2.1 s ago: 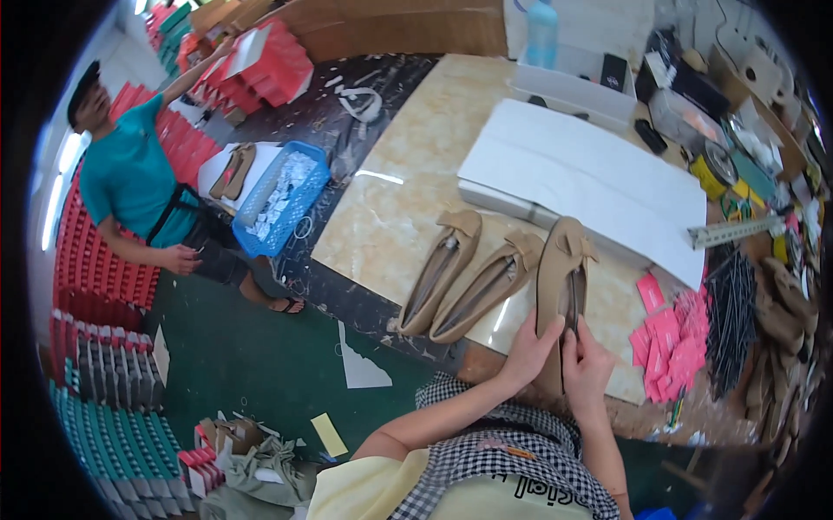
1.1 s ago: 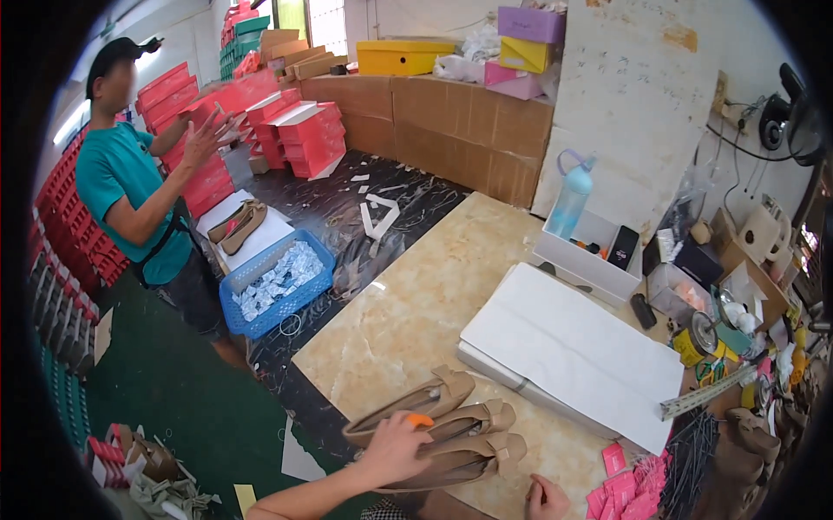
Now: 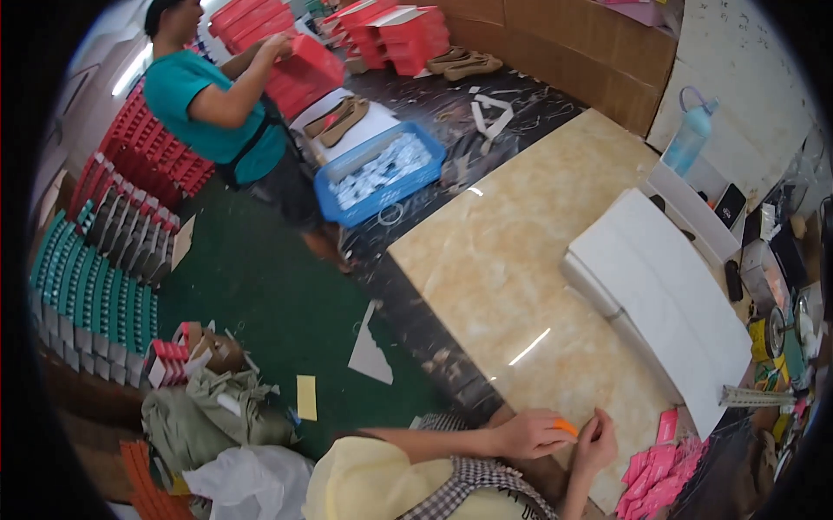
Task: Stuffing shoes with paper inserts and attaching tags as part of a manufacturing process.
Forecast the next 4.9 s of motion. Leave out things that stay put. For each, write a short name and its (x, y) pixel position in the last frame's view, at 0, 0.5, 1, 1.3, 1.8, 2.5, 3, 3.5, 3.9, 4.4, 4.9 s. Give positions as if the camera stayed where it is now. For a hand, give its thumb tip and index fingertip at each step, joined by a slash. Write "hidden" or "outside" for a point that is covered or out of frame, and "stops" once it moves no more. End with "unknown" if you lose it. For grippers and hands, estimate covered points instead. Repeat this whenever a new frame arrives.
tan flat shoe with bow: hidden hidden hidden hidden (547, 342) (571, 390) (602, 405) stops
tan flat shoe with bow: hidden hidden hidden hidden (595, 381) (618, 419) (655, 421) stops
tan flat shoe with bow: hidden hidden hidden hidden hidden hidden (625, 441) (657, 406) (657, 406) (618, 411) (625, 422)
white stuffing paper sheet: (666, 299) (666, 299) (666, 299) (666, 299) (666, 299) (666, 299) (662, 296) (616, 449) (604, 446) (617, 410) (634, 410)
left hand: (562, 443)/(574, 439) (590, 468)/(599, 472) (610, 463)/(618, 468) (611, 458)/(619, 461) (530, 350)/(531, 301) (546, 470)/(552, 459) (667, 311)/(682, 280) (580, 519)/(589, 511) (634, 417)/(641, 405) (568, 487)/(571, 476) (663, 309)/(685, 284)
right hand: (594, 419)/(597, 411) (649, 492)/(653, 485) unknown

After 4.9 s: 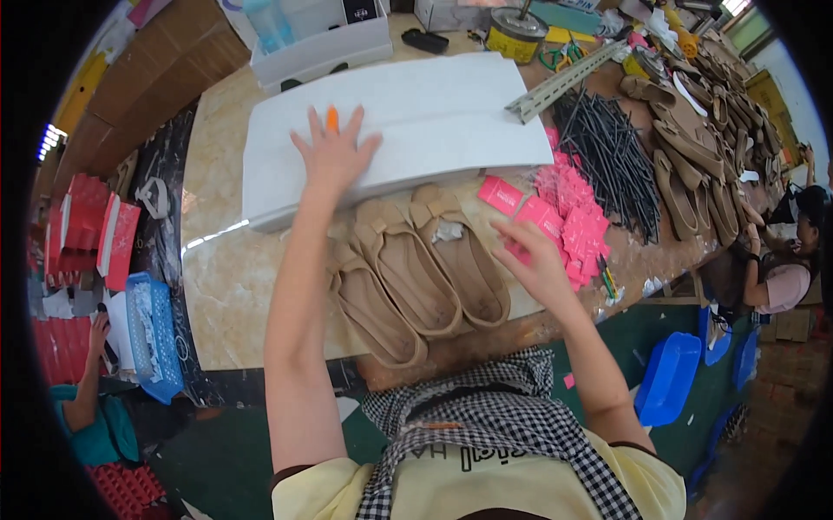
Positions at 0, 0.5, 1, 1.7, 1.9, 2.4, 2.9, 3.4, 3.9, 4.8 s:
tan flat shoe with bow: (374, 309) (374, 309) (374, 309) (374, 309) (374, 309) (374, 309) (352, 286) (374, 299) (362, 295) (362, 246)
tan flat shoe with bow: (407, 269) (407, 269) (392, 247) (410, 250) stops
white stuffing paper sheet: (397, 130) (495, 315) (420, 274) (407, 243) (403, 234) stops
white stuffing paper sheet: hidden (405, 130) (405, 130) (405, 130) (399, 130) (457, 294) (390, 315) (346, 267) (346, 267) (360, 207)
left hand: (386, 138)/(377, 102) (487, 304)/(489, 284) (462, 317)/(455, 314) (439, 210)/(422, 197) (392, 130)/(381, 103) (455, 300)/(452, 293) (432, 343)/(418, 338) (430, 341)/(414, 341) (346, 318)/(333, 293) (331, 286)/(361, 254)
right hand: (500, 254)/(499, 222) (488, 267)/(464, 258) (425, 260)/(417, 244) (425, 238)/(421, 208) (461, 285)/(453, 257) (448, 265)/(431, 255) (383, 297)/(375, 285) (347, 261)/(344, 236) (625, 197)/(631, 202) (428, 302)/(415, 266)

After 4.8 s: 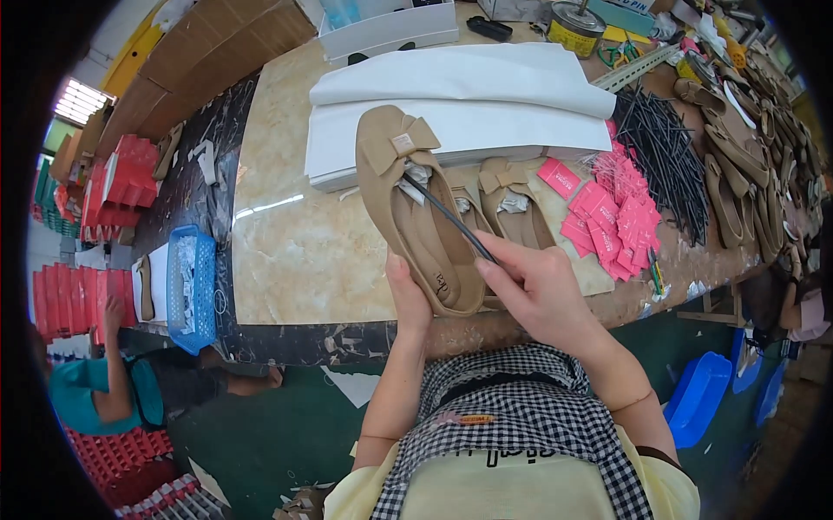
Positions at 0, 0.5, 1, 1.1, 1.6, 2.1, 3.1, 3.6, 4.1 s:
tan flat shoe with bow: (416, 214) (411, 236) (336, 274) stops
tan flat shoe with bow: (467, 214) (467, 214) (474, 240) (443, 259) (445, 219) (442, 230) (378, 266) stops
tan flat shoe with bow: (515, 211) (515, 211) (515, 211) (515, 211) (515, 211) (515, 211) (454, 228) (436, 236) (431, 277)
white stuffing paper sheet: (513, 201) (513, 201) (513, 201) (513, 201) (513, 201) (513, 201) (438, 195) (425, 200) hidden
white stuffing paper sheet: (462, 204) (462, 204) (460, 207) (436, 225) (444, 184) (442, 187) hidden hidden hidden
white stuffing paper sheet: (415, 181) (400, 202) hidden hidden hidden hidden hidden hidden hidden
black plastic shoe stick: (449, 217) (413, 242) (329, 282) stops
black plastic shoe stick: hidden hidden hidden (669, 204) (473, 228) (454, 215) (374, 278) (374, 278) hidden
black plastic shoe stick: hidden hidden hidden hidden hidden hidden (525, 209) (453, 220) (442, 294)
left hand: (381, 252)/(414, 225) (392, 263)/(422, 249) (437, 255)/(417, 225) (410, 267)/(401, 245) (415, 236)/(437, 225) (408, 258)/(443, 233) (429, 246)/(451, 237) (419, 255)/(438, 240) (424, 294)/(407, 269)
right hand: (483, 269)/(473, 233) (492, 268)/(483, 234) (666, 188)/(668, 187) (673, 203)/(674, 197) (515, 276)/(506, 247) (471, 250)/(470, 222) (553, 255)/(552, 224) (477, 262)/(472, 240) (533, 256)/(525, 227)

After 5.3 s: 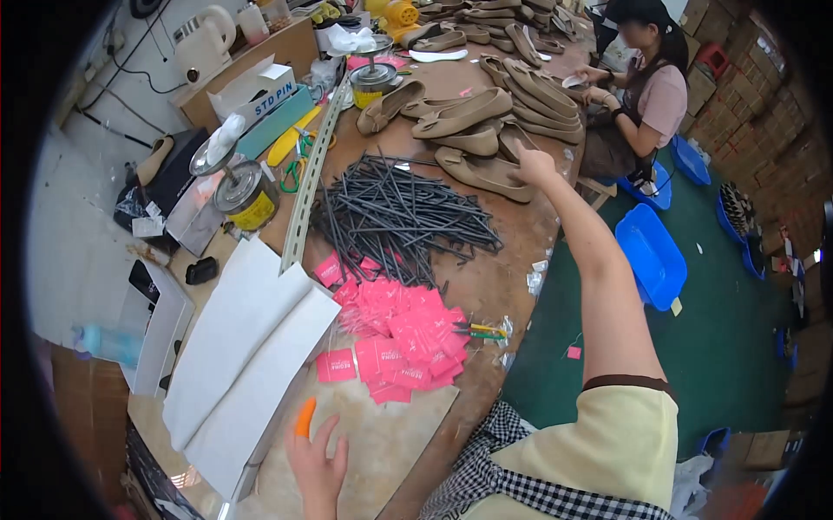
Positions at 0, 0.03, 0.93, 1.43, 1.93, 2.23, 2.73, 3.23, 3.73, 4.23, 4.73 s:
tan flat shoe with bow: (482, 175) (481, 178) outside (308, 505) outside stops
tan flat shoe with bow: (517, 143) (514, 145) (330, 482) (332, 471) (307, 509) (307, 509) (307, 509) (307, 509) (307, 509) (307, 509) (304, 473)
tan flat shoe with bow: (465, 113) (465, 113) (465, 113) (417, 170) (352, 438) (355, 449) (355, 449) (333, 430) (293, 475) stops
white stuffing paper sheet: (224, 335) (224, 335) (224, 335) (224, 335) (228, 346) (258, 395) (360, 486) (337, 432) (327, 437) stops
white stuffing paper sheet: hidden hidden hidden hidden hidden hidden (234, 393) (234, 393) (229, 396) (383, 476) (347, 482)
left hand: (339, 442)/(334, 421) (343, 444)/(338, 423) outside (411, 497)/(390, 492) (254, 388)/(219, 363) (290, 416)/(281, 405) (328, 468)/(298, 449) (436, 449)/(425, 453) (232, 386)/(200, 370) (357, 480)/(332, 466) (396, 480)/(392, 480)
right hand: (514, 175)/(521, 145) (507, 181)/(517, 151) (388, 248)/(369, 229) (432, 190)/(432, 179) (369, 457)/(360, 444) (354, 428)/(330, 387) (385, 505)/(332, 487) (346, 424)/(318, 415) (358, 428)/(323, 407) (361, 444)/(354, 441) (354, 477)/(331, 473)

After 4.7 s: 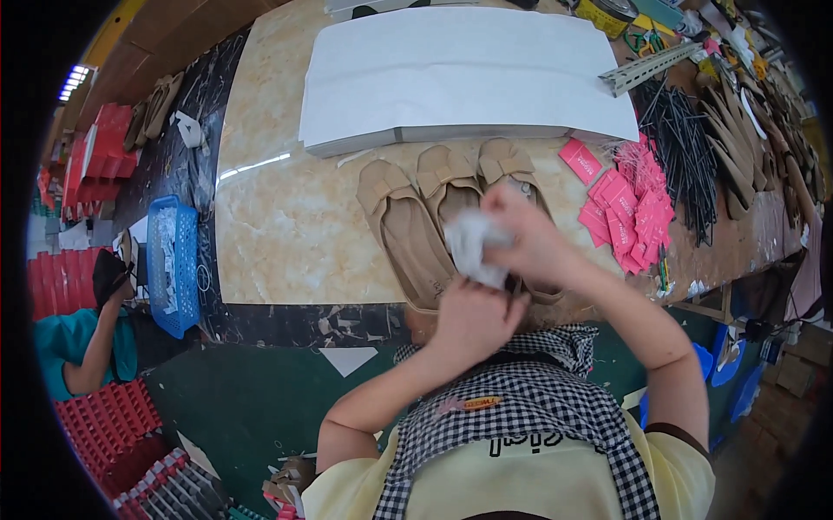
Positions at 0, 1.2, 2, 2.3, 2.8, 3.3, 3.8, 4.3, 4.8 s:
tan flat shoe with bow: (406, 235) (406, 235) (395, 231) (423, 228) (387, 227) (423, 176) (428, 178) (430, 194) (313, 248)
tan flat shoe with bow: (450, 195) (500, 247) (500, 247) (500, 247) (500, 247) (500, 247) (500, 247) (470, 232) (449, 221)
white stuffing paper sheet: (476, 247) (461, 188) stops
white stuffing paper sheet: (462, 71) (572, 208) (444, 202) (401, 202) (401, 202) (420, 137) (426, 144) hidden hidden
black plastic shoe stick: hidden hidden hidden hidden hidden hidden (458, 179) (416, 209) (307, 257)
left hand: (515, 293)/(499, 290) (589, 333)/(596, 317) (476, 291)/(462, 290) (477, 289)/(464, 294) (377, 258)/(367, 234) (367, 213)/(405, 198) (378, 230)/(405, 189) (395, 236)/(422, 214) (427, 250)/(406, 216)
right hand: (486, 251)/(472, 224) (593, 204)/(560, 190) (392, 218)/(388, 205) (401, 186)/(400, 163) (686, 188)/(692, 197) (674, 223)/(681, 208) (512, 245)/(503, 212) (485, 254)/(481, 211) (700, 210)/(705, 216)

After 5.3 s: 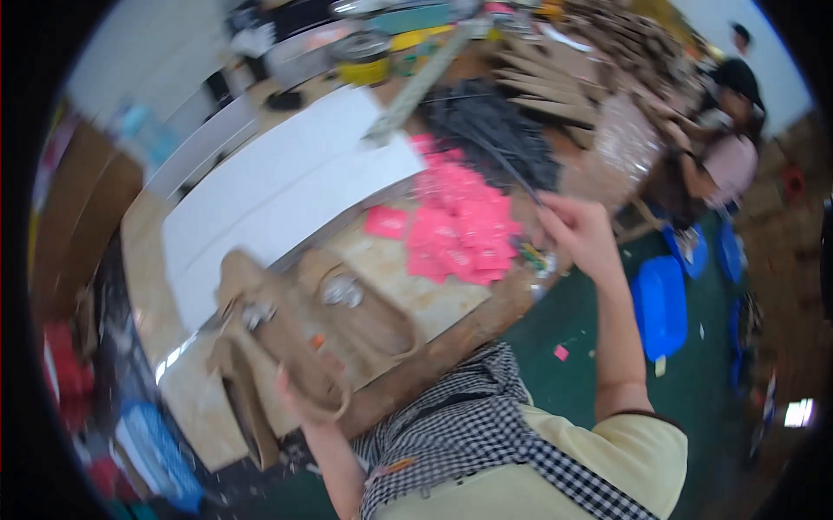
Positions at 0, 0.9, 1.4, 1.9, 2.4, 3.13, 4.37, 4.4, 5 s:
tan flat shoe with bow: (284, 335) (289, 324) (298, 332) (269, 376) (269, 376) (269, 376) hidden hidden hidden
tan flat shoe with bow: (358, 303) (358, 303) (358, 303) (362, 311) (305, 311) (322, 355) hidden hidden hidden
white stuffing paper sheet: (341, 291) (341, 291) (341, 291) (345, 292) (290, 296) hidden hidden hidden hidden
black plastic shoe stick: (508, 166) (293, 333) (302, 346) (265, 389) (265, 389) (265, 389) hidden hidden hidden
black plastic shoe stick: hidden hidden hidden (552, 205) (336, 310) (358, 361) hidden hidden hidden
left hand: (278, 370)/(300, 337) (284, 377)/(301, 335) (291, 360)/(318, 344) (351, 326)/(323, 303) (300, 340)/(316, 316) (336, 364)/(319, 346) (337, 321)/(339, 296) (328, 325)/(331, 302) (342, 281)/(332, 254)
right hand: (542, 216)/(533, 203) (335, 361)/(320, 335) (361, 361)/(340, 336) (561, 225)/(563, 230) (392, 334)/(376, 315) (384, 344)/(363, 319) (469, 218)/(461, 210) (489, 183)/(483, 175) (586, 61)/(590, 59)

